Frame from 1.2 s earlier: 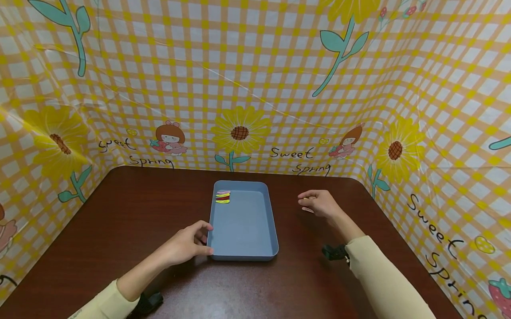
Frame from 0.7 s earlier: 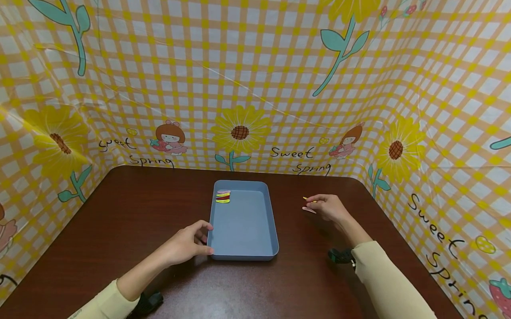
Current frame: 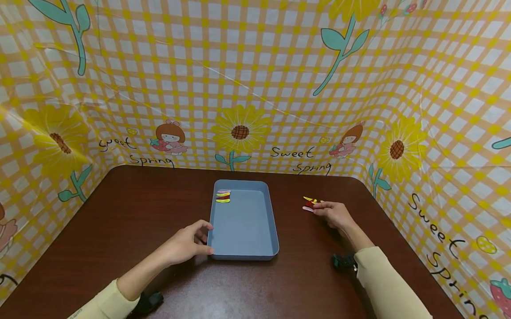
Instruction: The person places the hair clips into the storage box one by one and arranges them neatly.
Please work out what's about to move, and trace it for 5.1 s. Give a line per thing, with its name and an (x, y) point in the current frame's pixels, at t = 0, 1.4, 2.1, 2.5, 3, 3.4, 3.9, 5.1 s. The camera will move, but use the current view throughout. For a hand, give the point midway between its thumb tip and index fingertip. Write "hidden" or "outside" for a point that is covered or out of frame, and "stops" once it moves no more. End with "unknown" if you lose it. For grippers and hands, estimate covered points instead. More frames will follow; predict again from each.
right hand: (326, 209) (324, 211) (324, 212) (323, 210) (324, 211) (325, 214) (325, 214) (316, 203)

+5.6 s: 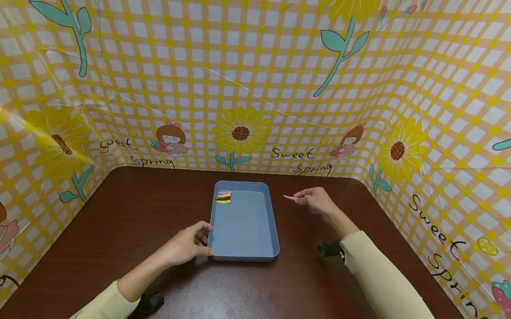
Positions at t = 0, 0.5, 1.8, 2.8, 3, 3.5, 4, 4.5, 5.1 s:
pink hair clip: (291, 198) (280, 194) (249, 190) (229, 198) (227, 200) (223, 204) stops
right hand: (307, 198) (296, 194) (267, 190) (248, 197) (246, 199) (242, 203) (241, 204) (241, 204) (251, 199)

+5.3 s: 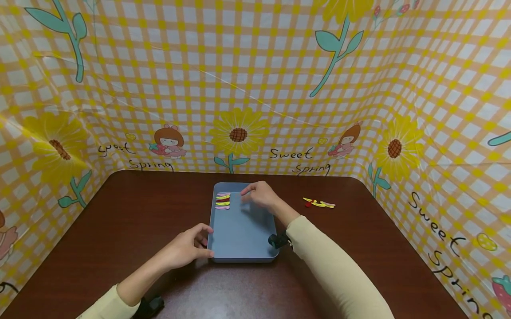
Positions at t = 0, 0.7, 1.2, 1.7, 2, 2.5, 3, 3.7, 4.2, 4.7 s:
right hand: (256, 196) (272, 193) (286, 191) (303, 190) (312, 189) (325, 188) (334, 190) (343, 198) (343, 201) (343, 203)

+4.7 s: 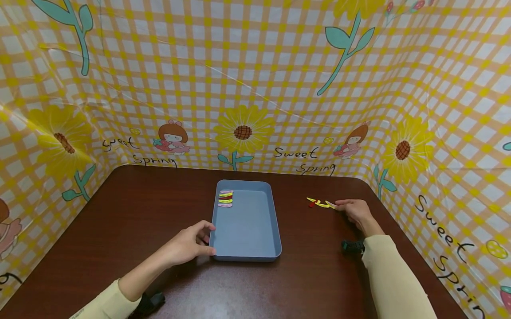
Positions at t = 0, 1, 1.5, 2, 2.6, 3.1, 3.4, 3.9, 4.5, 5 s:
pink hair clip: (331, 205) (337, 204) (339, 204) (339, 204) (338, 203) (339, 204) (339, 204) (340, 200) (329, 193) (317, 185)
right hand: (347, 204) (351, 203) (357, 203) (356, 204) (354, 204) (355, 205) (356, 204) (357, 200) (346, 192) (333, 185)

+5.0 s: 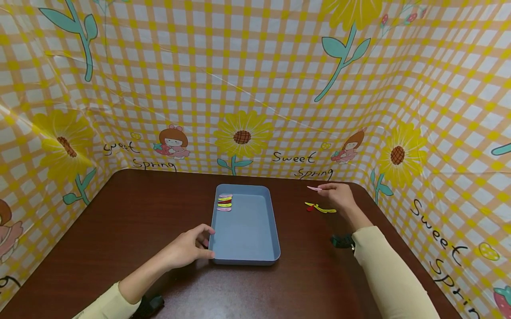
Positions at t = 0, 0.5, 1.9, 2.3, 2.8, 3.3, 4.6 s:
pink hair clip: (315, 189) (302, 184) (266, 182) (257, 184) (249, 187) (244, 188) (239, 196)
right hand: (330, 189) (318, 184) (283, 182) (274, 184) (266, 187) (261, 188) (257, 196)

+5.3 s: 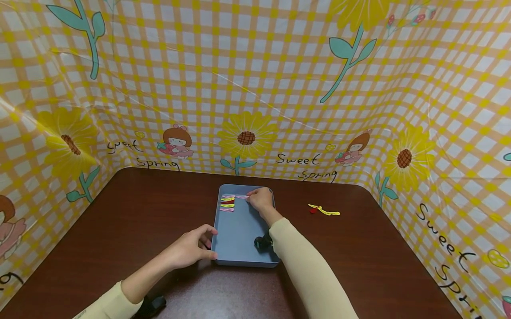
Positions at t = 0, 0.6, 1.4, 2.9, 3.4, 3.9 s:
right hand: (261, 197) (262, 197) (266, 193) (302, 193) (315, 194) (326, 196)

